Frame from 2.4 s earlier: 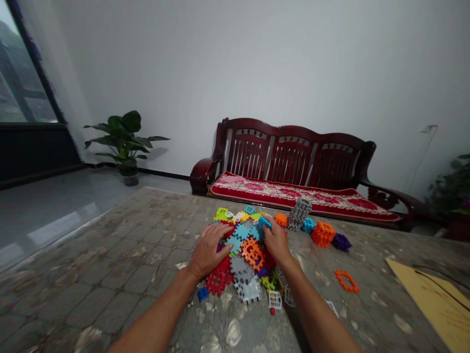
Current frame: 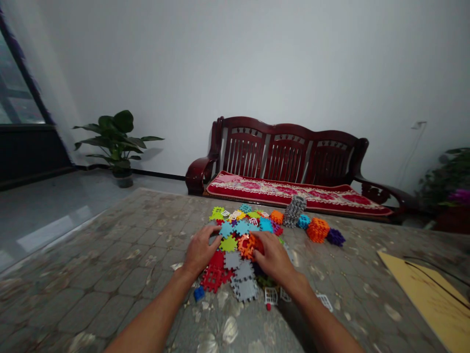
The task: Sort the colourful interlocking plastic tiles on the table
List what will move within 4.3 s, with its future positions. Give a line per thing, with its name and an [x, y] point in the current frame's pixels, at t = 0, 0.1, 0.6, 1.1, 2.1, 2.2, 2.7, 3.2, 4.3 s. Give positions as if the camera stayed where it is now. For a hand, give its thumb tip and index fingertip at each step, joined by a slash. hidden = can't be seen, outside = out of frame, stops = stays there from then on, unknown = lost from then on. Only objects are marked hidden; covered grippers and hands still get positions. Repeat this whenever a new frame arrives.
large stack of orange tiles: [317, 230] [317, 230] [317, 229] [316, 227] [253, 226] [243, 232] [243, 248] [244, 251] [245, 241]
left hand: [219, 236]/[221, 231] [219, 237]/[222, 233] [218, 237]/[221, 234] [217, 236]/[222, 233] [221, 236]/[223, 225] [223, 238]/[223, 221] [228, 243]/[230, 234] [233, 269]/[241, 247] [221, 225]/[223, 223]
right hand: [256, 253]/[249, 237] [262, 247]/[254, 236] [309, 235]/[331, 226] [310, 232]/[327, 221] [264, 239]/[260, 209] [259, 238]/[256, 208] [271, 232]/[272, 220] [266, 242]/[265, 229] [273, 230]/[272, 220]

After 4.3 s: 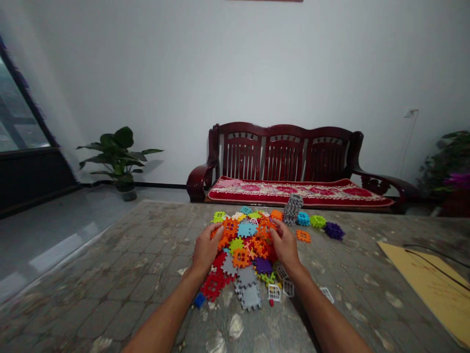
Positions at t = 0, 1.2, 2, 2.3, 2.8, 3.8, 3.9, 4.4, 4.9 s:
large stack of orange tiles: [246, 241] [246, 251] [249, 253] [249, 253] [249, 253] hidden hidden hidden hidden
thick stack of light blue tiles: [303, 219] [303, 219] [303, 219] [302, 218] [301, 219] [280, 222] [266, 220] [255, 221] [254, 228]
left hand: [222, 228]/[224, 226] [226, 233]/[229, 223] [206, 232]/[208, 226] [208, 233]/[212, 230] [209, 233]/[212, 231] [210, 234]/[215, 232] stops
right hand: [272, 229]/[271, 219] [272, 237]/[269, 231] [309, 231]/[313, 214] [309, 223]/[305, 203] [307, 226]/[299, 214] [282, 232]/[279, 225] [269, 231]/[265, 223] [257, 225]/[257, 216] [271, 229]/[274, 217]

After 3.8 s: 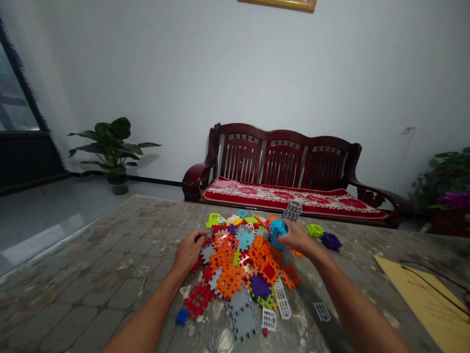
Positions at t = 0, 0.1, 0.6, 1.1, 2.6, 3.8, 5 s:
thick stack of light blue tiles: [278, 229] [265, 226] [252, 227] [250, 233] [244, 236] stops
stack of purple tiles: [331, 241] [331, 241] [331, 241] [331, 241] [331, 241] [328, 238] [262, 236]
right hand: [280, 240]/[276, 232] [266, 238]/[262, 229] [254, 231]/[254, 221] [267, 235]/[271, 223] [256, 234]/[252, 226] [322, 240]/[334, 233] [264, 244]/[262, 220]

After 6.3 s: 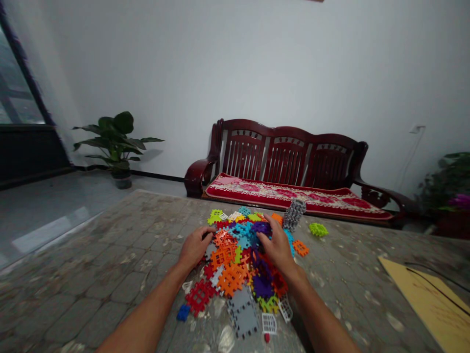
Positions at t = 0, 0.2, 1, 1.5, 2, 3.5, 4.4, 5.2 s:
stack of lime green tiles: [318, 229] [318, 229] [318, 229] [314, 227] [300, 235] [245, 246] stops
tall stack of grey tiles: [294, 214] [294, 214] [294, 214] [294, 214] [294, 214] [294, 214] [294, 216] [268, 222]
right hand: [261, 231]/[262, 214] [263, 234]/[259, 213] [315, 230]/[325, 222] [309, 228]/[319, 226] [297, 239]/[298, 229] [291, 221]/[297, 213] [290, 232]/[290, 222] [287, 232]/[277, 214]

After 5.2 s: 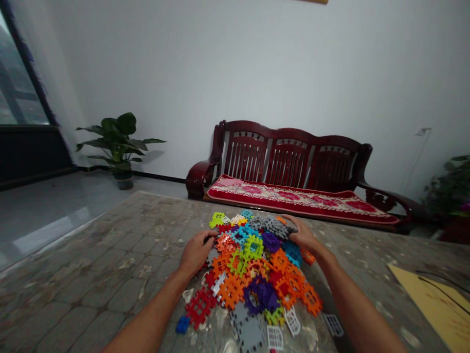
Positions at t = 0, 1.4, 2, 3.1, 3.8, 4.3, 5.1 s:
tall stack of grey tiles: [272, 227] [255, 234] [267, 229] [267, 229] [267, 229] [267, 229] hidden
left hand: [213, 238]/[219, 236] [240, 266]/[238, 228] [235, 248]/[237, 228] [255, 244]/[250, 215] [248, 344]/[272, 301] [237, 276]/[255, 277] [210, 219]/[210, 215]
right hand: [292, 237]/[281, 217] [268, 248]/[267, 234] [264, 253]/[265, 236] [272, 250]/[267, 238] [273, 247]/[266, 243] [272, 248]/[265, 244] [287, 222]/[288, 214]

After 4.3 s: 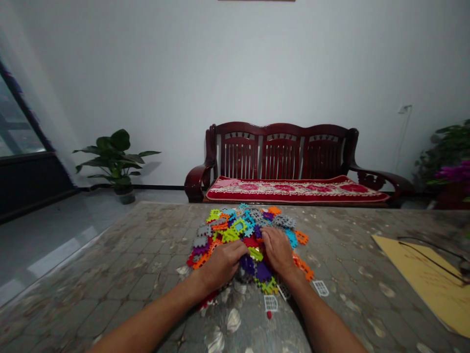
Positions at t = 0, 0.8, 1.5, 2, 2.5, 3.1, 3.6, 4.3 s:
small stack of orange tiles: [275, 211] [275, 211] hidden hidden hidden [253, 206] [252, 216] hidden
left hand: [235, 260]/[251, 258] [209, 217]/[208, 213] [209, 222]/[213, 219] stops
right hand: [264, 233]/[259, 231] [279, 210]/[280, 203] [269, 215]/[271, 215] unknown

